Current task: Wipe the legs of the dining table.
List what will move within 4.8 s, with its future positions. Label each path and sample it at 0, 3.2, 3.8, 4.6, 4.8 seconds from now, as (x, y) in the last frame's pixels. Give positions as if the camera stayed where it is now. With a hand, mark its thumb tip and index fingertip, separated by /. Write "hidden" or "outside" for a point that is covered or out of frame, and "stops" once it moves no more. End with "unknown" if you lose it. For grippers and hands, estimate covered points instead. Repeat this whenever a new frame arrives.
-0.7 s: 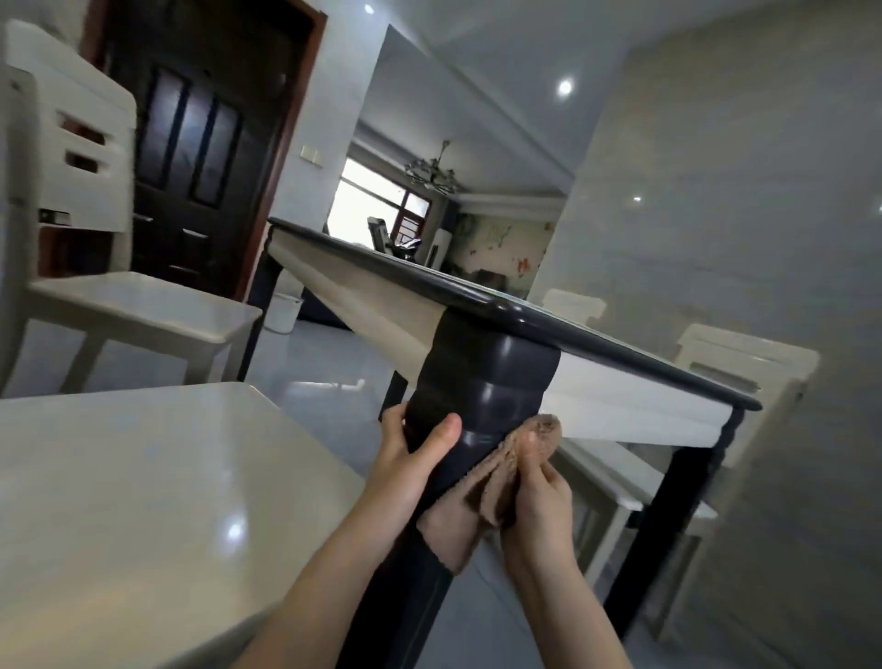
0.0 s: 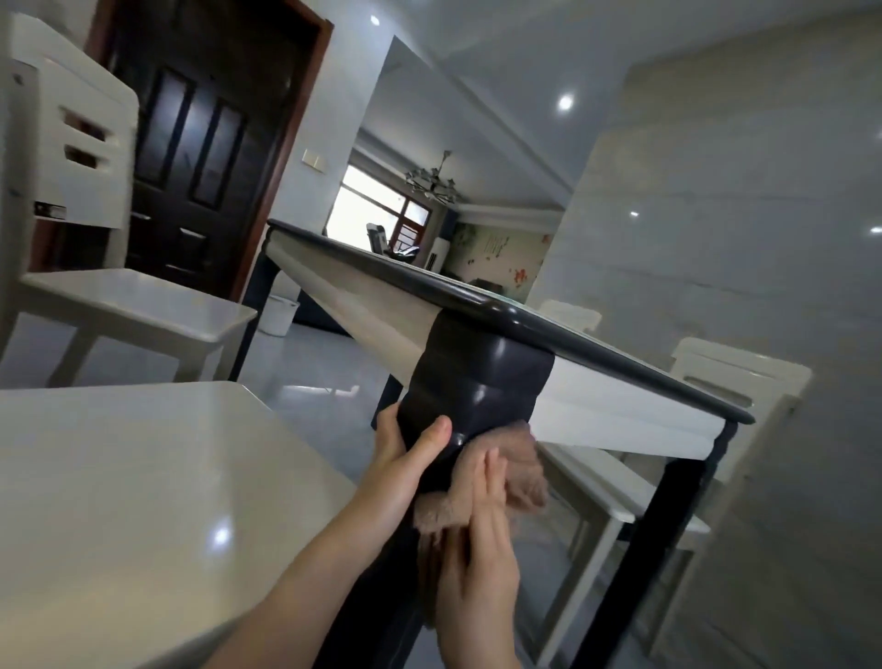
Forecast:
brown cleaning cloth: (489, 476) outside outside outside (715, 603)
left hand: (454, 421)/(427, 398) (458, 462)/(416, 423) (462, 473)/(413, 421) (449, 492)/(407, 451) (503, 488)/(474, 456)
right hand: (456, 517)/(486, 448) outside (390, 667)/(411, 610) outside (735, 525)/(708, 608)

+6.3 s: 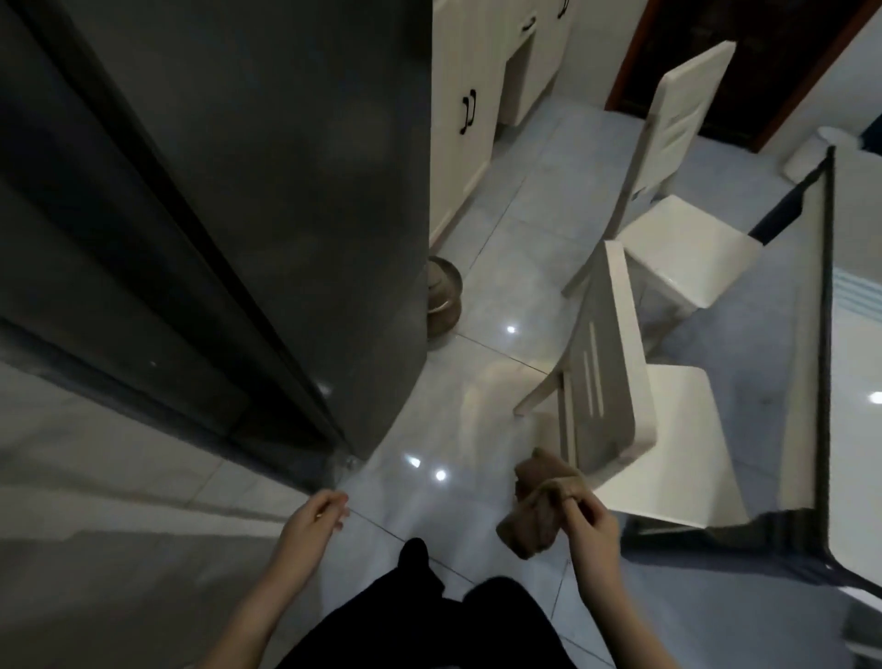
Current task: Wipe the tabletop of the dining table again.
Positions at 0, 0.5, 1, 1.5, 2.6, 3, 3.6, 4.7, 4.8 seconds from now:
brown cleaning cloth: (539, 503) (537, 348) (555, 188) (615, 142) (637, 41) (667, 57) (750, 25) outside outside
left hand: (341, 506)/(350, 511) (387, 350)/(397, 349) (453, 216)/(462, 215) (522, 131)/(530, 129) (559, 30)/(564, 31) (611, 22)/(617, 21) (670, 11)/(671, 16) outside outside
right hand: (559, 500)/(546, 495) (548, 345)/(538, 340) (565, 186)/(560, 182) (624, 144)/(619, 138) (644, 40)/(642, 39) (675, 56)/(672, 55) (757, 25)/(754, 26) outside outside

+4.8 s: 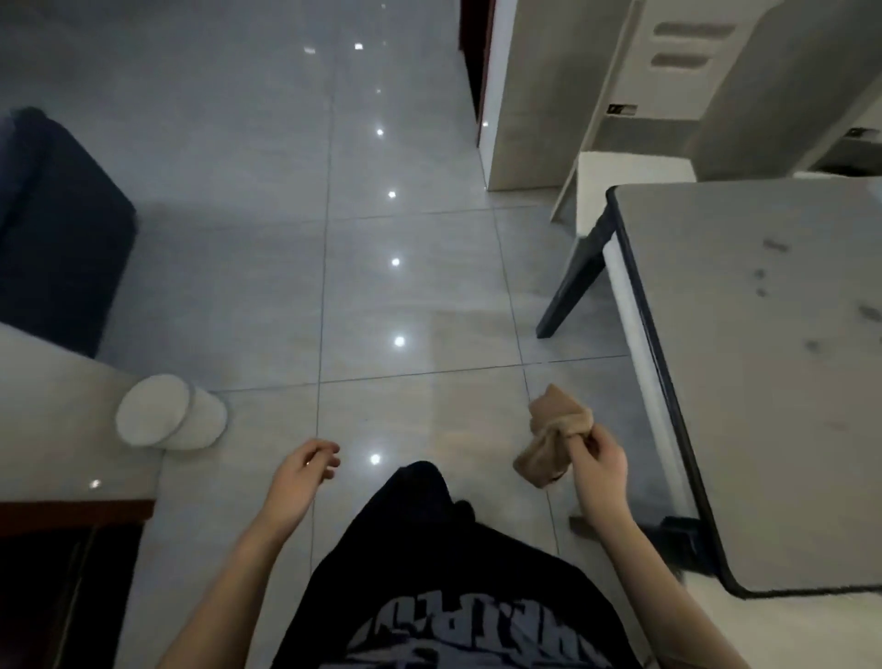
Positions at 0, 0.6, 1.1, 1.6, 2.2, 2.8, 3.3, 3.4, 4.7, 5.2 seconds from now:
brown cleaning cloth: (551, 435) (664, 385) (841, 475) (864, 466) (791, 440) (841, 365) (869, 307) (810, 295) (794, 250) outside
left hand: (327, 455)/(341, 458) (524, 265)/(531, 271) (725, 319)/(727, 320) (732, 344)/(750, 344) (737, 341)/(757, 341) (721, 345)/(757, 343) (721, 348)/(752, 346) (719, 349)/(749, 347) (720, 348)/(753, 344) (723, 345)/(758, 342)
right hand: (570, 433)/(565, 439) (676, 398)/(673, 386) (808, 468)/(819, 465) (819, 447)/(852, 434) (752, 438)/(733, 408) (795, 354)/(805, 336) (841, 285)/(861, 282) (776, 285)/(787, 269) (766, 239)/(776, 227) outside

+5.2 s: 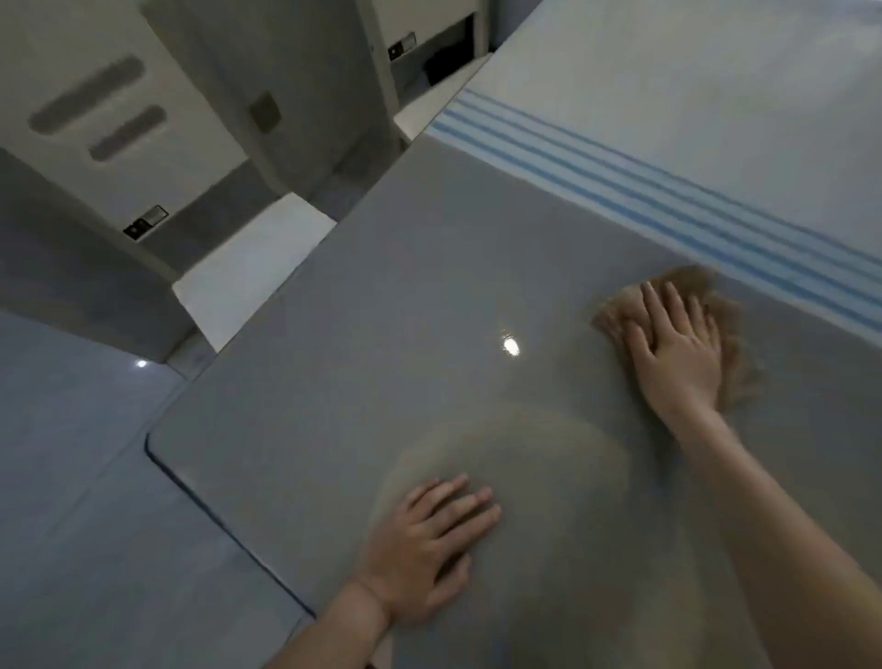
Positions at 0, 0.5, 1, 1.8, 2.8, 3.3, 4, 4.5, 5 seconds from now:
brown cleaning cloth: (675, 335) (576, 503) (519, 323) (436, 263) (427, 264) (353, 258) (385, 357) (587, 556) outside
left hand: (467, 562)/(497, 508) (420, 532)/(449, 477) (282, 407)/(286, 364) (281, 410)/(287, 363) (286, 418)/(294, 371) (284, 417)/(290, 369) (280, 411)/(288, 365) stops
right hand: (633, 326)/(646, 292) (527, 518)/(539, 466) (468, 316)/(493, 281) (394, 260)/(412, 230) (404, 291)/(393, 262) (317, 280)/(314, 250) (341, 383)/(344, 337) (546, 510)/(595, 492) (535, 667)/(568, 615)

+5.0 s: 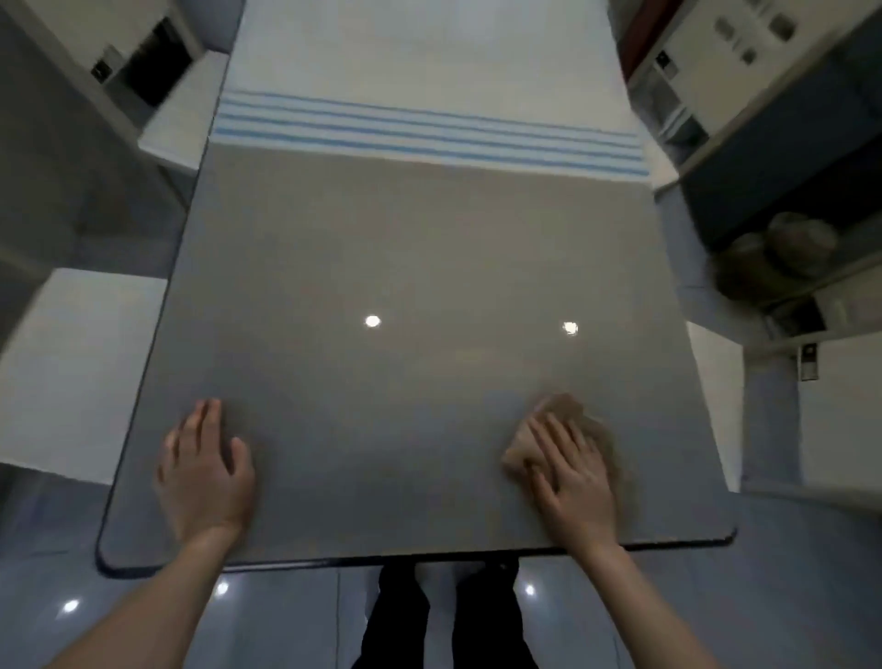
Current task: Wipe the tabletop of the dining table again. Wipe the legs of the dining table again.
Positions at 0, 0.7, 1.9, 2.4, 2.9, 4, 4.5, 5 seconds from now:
brown cleaning cloth: (565, 451) (472, 467) (500, 516) (611, 615) outside (676, 547) (552, 482) (616, 514)
left hand: (234, 442)/(213, 409) (233, 440)/(211, 407) (224, 457)/(214, 417) (280, 607)/(301, 569) outside (588, 490)/(592, 474) (597, 499)/(609, 489) (596, 487)/(607, 474)
right hand: (535, 465)/(534, 425) (434, 502)/(419, 457) (464, 521)/(451, 499) (656, 556)/(613, 580) outside (704, 537)/(681, 513) (573, 425)/(604, 432) (602, 514)/(641, 510)

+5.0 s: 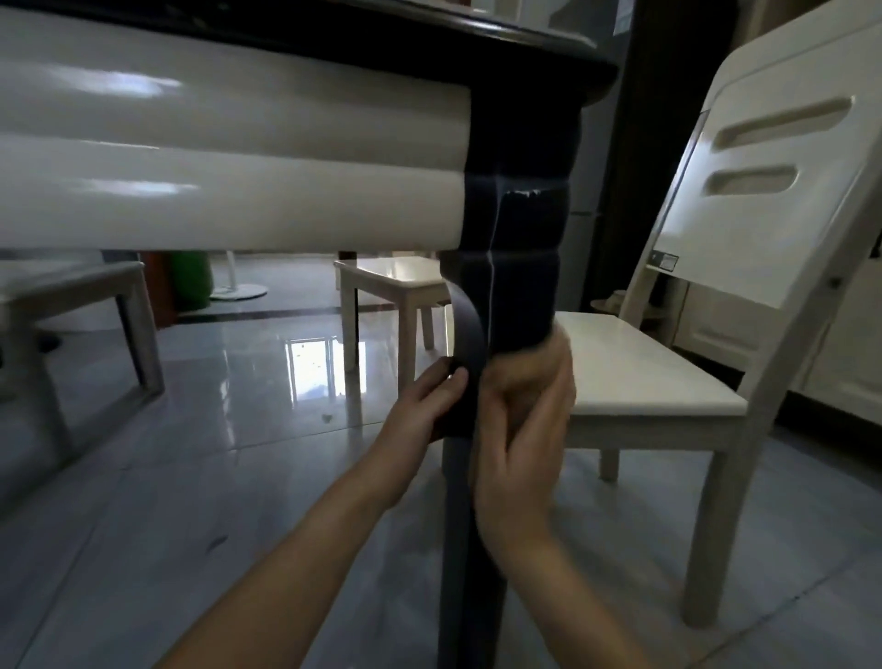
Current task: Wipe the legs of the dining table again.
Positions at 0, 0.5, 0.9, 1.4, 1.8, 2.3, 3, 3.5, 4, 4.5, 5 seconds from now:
brown cleaning cloth: (521, 383) (533, 304) (558, 271) (557, 231) (536, 290) (512, 224) (574, 221) (498, 508) (497, 566) outside (508, 506)
left hand: (464, 371)/(482, 360) (468, 372)/(480, 358) (476, 376)/(469, 357) (477, 384)/(481, 380) (472, 370)/(481, 368) (480, 376)/(485, 365) (472, 368)/(483, 360) (468, 371)/(481, 356) (465, 371)/(481, 364) (457, 376)/(467, 365) (463, 366)/(485, 370)
right hand: (489, 388)/(555, 342) (510, 276)/(579, 220) (580, 184)/(537, 194) (483, 259)/(504, 163) (453, 273)/(481, 202) (442, 263)/(452, 180) (493, 185)/(574, 114) (491, 443)/(512, 383) (482, 537)/(519, 473) outside/(505, 645) (510, 480)/(543, 417)

